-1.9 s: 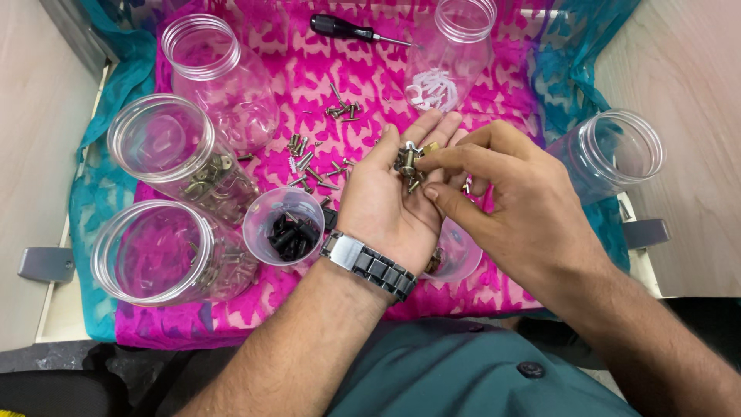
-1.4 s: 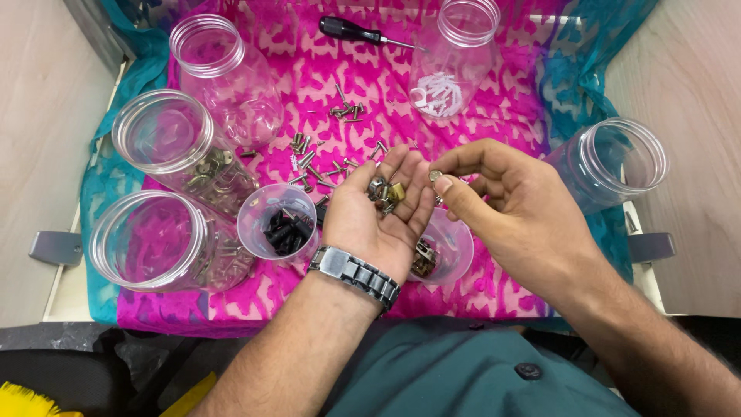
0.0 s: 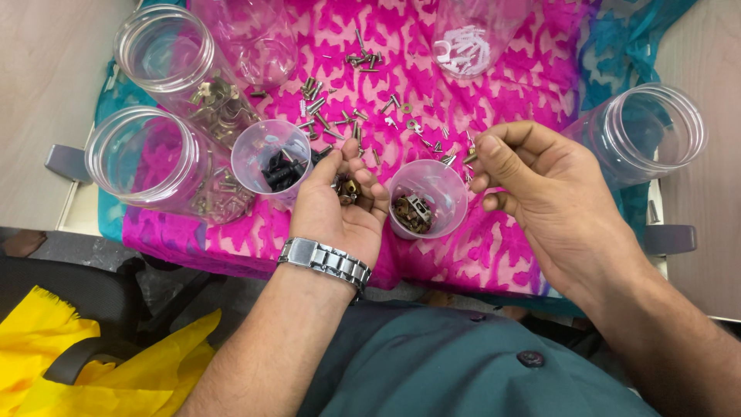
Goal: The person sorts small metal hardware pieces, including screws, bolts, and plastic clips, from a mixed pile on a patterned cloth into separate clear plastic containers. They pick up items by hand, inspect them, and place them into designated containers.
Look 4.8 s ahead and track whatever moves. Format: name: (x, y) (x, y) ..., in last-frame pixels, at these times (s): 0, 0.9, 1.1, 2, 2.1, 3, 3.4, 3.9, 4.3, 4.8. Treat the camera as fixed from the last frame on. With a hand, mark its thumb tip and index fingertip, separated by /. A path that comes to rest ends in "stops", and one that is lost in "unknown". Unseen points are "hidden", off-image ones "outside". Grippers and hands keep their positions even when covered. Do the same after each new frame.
handful of mixed metal hardware: (346, 189) (320, 189) (320, 187) (318, 182) (317, 181) (382, 153) (400, 151) (419, 138) (417, 135) (369, 130)
long brass-toned bolt: (472, 156) (232, 127) (146, 132) hidden hidden hidden hidden hidden hidden hidden
small brass block: (351, 186) (327, 191) hidden hidden hidden hidden (413, 144) (443, 123) (471, 100) hidden
round-headed steel bolt: hidden hidden hidden hidden hidden (393, 168) (411, 168) (433, 155) (428, 153) (381, 144)
dark ring-shaped metal clip: hidden hidden hidden hidden hidden (376, 147) (392, 146) (411, 131) (409, 128) (361, 124)
left hand: (335, 148)/(350, 144) (317, 142)/(320, 155) (302, 132)/(337, 135) (305, 127)/(338, 125) (311, 127)/(343, 125) (368, 101)/(397, 102) (384, 104)/(406, 107) (395, 86)/(451, 70) (398, 86)/(447, 71) (343, 84)/(385, 67)
right hand: (487, 143)/(476, 146) (243, 131)/(246, 116) (161, 146)/(162, 118) (167, 117)/(158, 98) (211, 106)/(207, 88) (389, 140)/(387, 119) (423, 126)/(414, 109) (441, 142)/(440, 108) (469, 110)/(468, 87) (468, 145)/(465, 144)

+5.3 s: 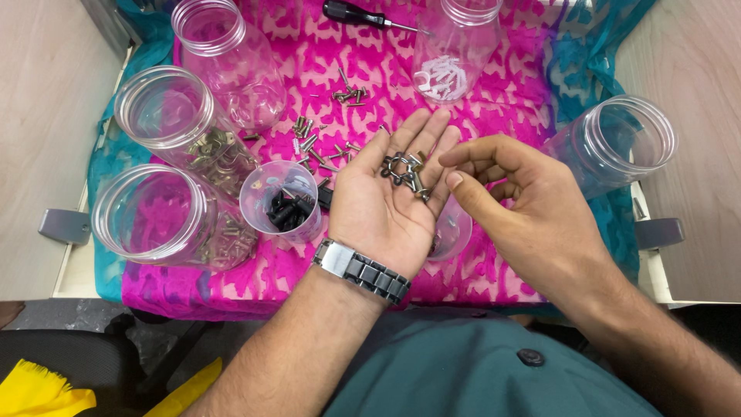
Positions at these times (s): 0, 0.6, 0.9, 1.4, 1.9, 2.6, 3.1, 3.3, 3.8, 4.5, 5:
handful of mixed metal hardware: (405, 174) (405, 175) (385, 174) (396, 174) (400, 178) (384, 199) hidden hidden hidden (359, 185) (381, 193)
tiny dark metal piece: hidden (448, 154) (464, 162) hidden hidden hidden hidden hidden hidden hidden hidden
round-headed steel bolt: (420, 189) (418, 190) (396, 186) (405, 181) (403, 188) (360, 183) (182, 165) (129, 197) hidden hidden hidden
dark ring-shaped metal clip: (397, 168) (398, 168) (376, 167) (388, 169) (394, 175) (383, 201) hidden hidden hidden hidden (371, 191)
left hand: (378, 134)/(423, 113) (380, 137)/(425, 123) (356, 132)/(394, 121) (360, 132)/(390, 128) (369, 142)/(401, 138) (382, 160)/(390, 164) (345, 142)/(357, 152) (344, 153)/(357, 162) (337, 156)/(352, 159) (353, 158)/(371, 156) (371, 160)/(406, 153)
right hand: (455, 181)/(446, 162) (462, 158)/(457, 148) (477, 165)/(462, 154) (459, 187)/(448, 178) (422, 195)/(431, 178) (362, 157)/(362, 157) (191, 175)/(185, 151) (132, 205)/(143, 182) (127, 188)/(127, 171) (337, 204)/(335, 159) (385, 205)/(381, 182)

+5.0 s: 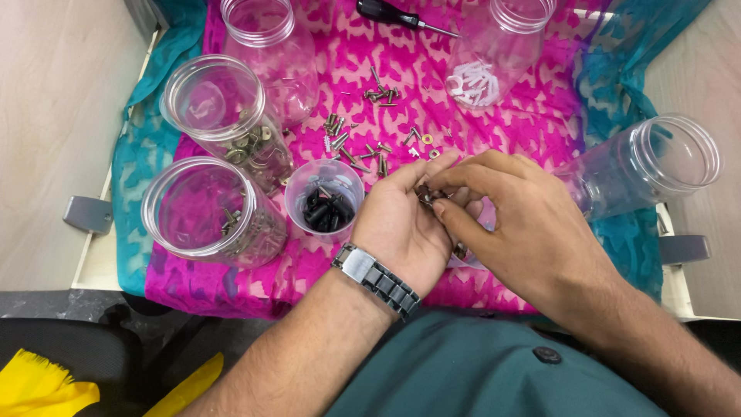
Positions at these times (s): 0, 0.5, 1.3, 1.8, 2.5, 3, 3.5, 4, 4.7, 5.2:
dark ring-shaped metal clip: (426, 193) (512, 181) hidden hidden hidden hidden hidden hidden hidden hidden
thin metal pin: hidden (433, 190) (482, 167) (475, 170) (499, 176) (494, 177) (514, 165) (534, 152) (555, 179) (553, 180)
slim steel screw: hidden (423, 210) (472, 192) (470, 199) (494, 205) (491, 203) hidden hidden hidden hidden
left hand: (419, 161)/(456, 156) (426, 183)/(441, 145) (451, 141)/(489, 127) (451, 147)/(484, 130) (477, 151)/(511, 139) (466, 149)/(508, 143) (460, 135)/(475, 143) (499, 153)/(505, 144) (501, 186)/(491, 178) (499, 201)/(498, 189)
right hand: (441, 209)/(435, 184) (531, 178)/(521, 169) (499, 214)/(493, 181) (496, 202)/(497, 191) (512, 190)/(516, 170) (503, 186)/(505, 178) (486, 205)/(493, 190) (545, 148)/(526, 164) (562, 181)/(543, 192) (564, 180)/(543, 194)

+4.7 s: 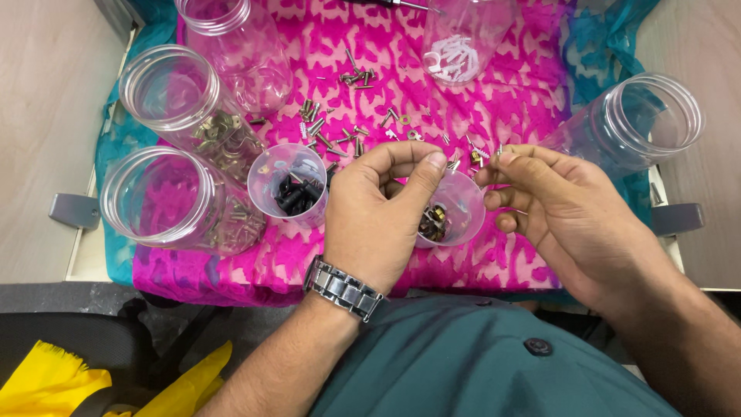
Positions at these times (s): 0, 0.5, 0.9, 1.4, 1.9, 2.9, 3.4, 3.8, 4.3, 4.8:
thin metal pin: (500, 152) (497, 153) (550, 25) outside outside hidden hidden hidden hidden hidden
slim steel screw: hidden hidden hidden hidden hidden (420, 95) (437, 93) (423, 90) (353, 114) (275, 140)
left hand: (440, 161)/(435, 154) (439, 177)/(442, 165) (494, 169)/(498, 165) (535, 152)/(538, 152) (515, 132)/(524, 133) (351, 12)/(431, 4) (351, 3)/(441, 7) (382, 81)/(414, 63) (392, 135)/(415, 142) (380, 149)/(415, 159)
right hand: (506, 154)/(491, 166) (509, 153)/(489, 169) (563, 31)/(545, 48) outside outside (449, 105)/(442, 67) (450, 114)/(455, 93) (424, 102)/(424, 95) (388, 101)/(375, 94) (302, 152)/(276, 126)

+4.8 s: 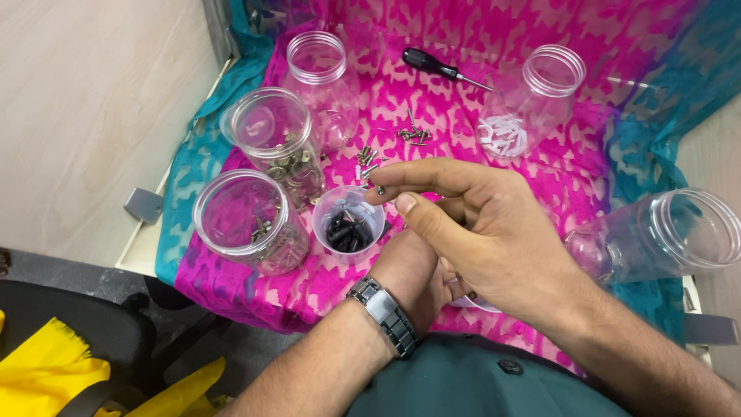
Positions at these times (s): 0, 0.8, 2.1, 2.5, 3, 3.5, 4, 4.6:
brass fitting: hidden hidden hidden hidden hidden (532, 233) (521, 225) (499, 208)
left hand: (450, 204)/(479, 217) (387, 215)/(418, 220) (426, 226)/(446, 225) (459, 254)/(456, 239) (468, 268)/(451, 256) (464, 269)/(450, 252) (464, 247)/(458, 224) (463, 175)/(486, 170)
right hand: (406, 205)/(379, 177) (258, 221)/(243, 208) (488, 219)/(490, 194) (489, 231)/(486, 218) (515, 236)/(515, 222) (523, 236)/(521, 222) (520, 217)/(518, 209) (515, 192)/(494, 180)

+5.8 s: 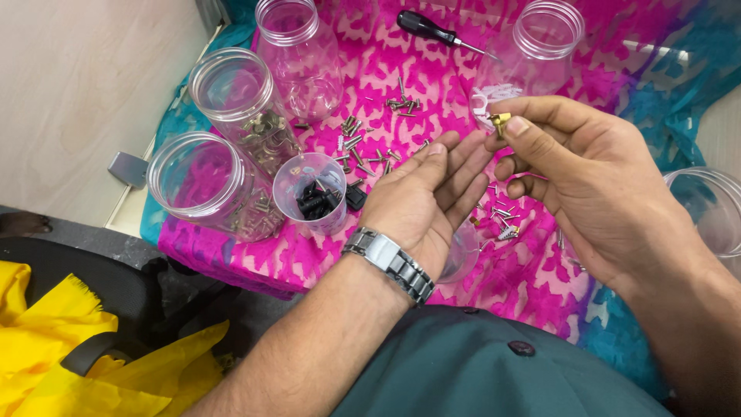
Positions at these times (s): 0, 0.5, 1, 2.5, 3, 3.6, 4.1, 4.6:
brass fitting: (499, 122) (497, 179) hidden hidden hidden hidden hidden hidden
short steel screw: hidden hidden (401, 183) (397, 167) (445, 155) (515, 137) hidden hidden
tiny silver nut: hidden hidden (399, 167) (406, 143) hidden hidden hidden hidden
left hand: (435, 145)/(461, 133) (388, 139)/(401, 129) (386, 132)/(426, 123) (370, 103)/(440, 104) (406, 116)/(461, 112) (419, 117)/(440, 121) (438, 152)/(452, 137) (469, 224)/(479, 204)
right hand: (519, 123)/(497, 116) (508, 183)/(493, 166) (498, 176)/(484, 162) (445, 174)/(443, 155) (416, 181)/(411, 160) (533, 140)/(517, 132) (532, 182)/(513, 174) (554, 188)/(535, 184)

